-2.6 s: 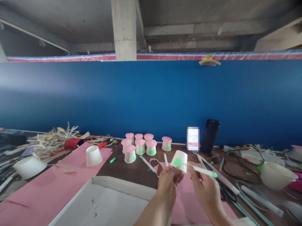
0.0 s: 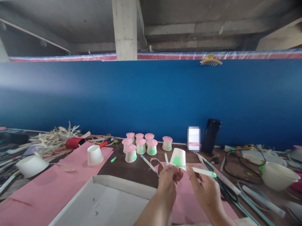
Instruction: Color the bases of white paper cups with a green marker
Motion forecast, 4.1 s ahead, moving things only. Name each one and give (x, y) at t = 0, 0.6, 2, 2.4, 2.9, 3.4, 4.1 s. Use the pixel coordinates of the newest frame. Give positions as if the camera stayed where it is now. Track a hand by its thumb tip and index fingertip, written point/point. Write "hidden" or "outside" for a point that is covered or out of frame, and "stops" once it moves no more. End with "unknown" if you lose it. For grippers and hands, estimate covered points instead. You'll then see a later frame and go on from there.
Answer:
right hand: (189, 169)/(187, 167) (190, 168)/(188, 163) stops

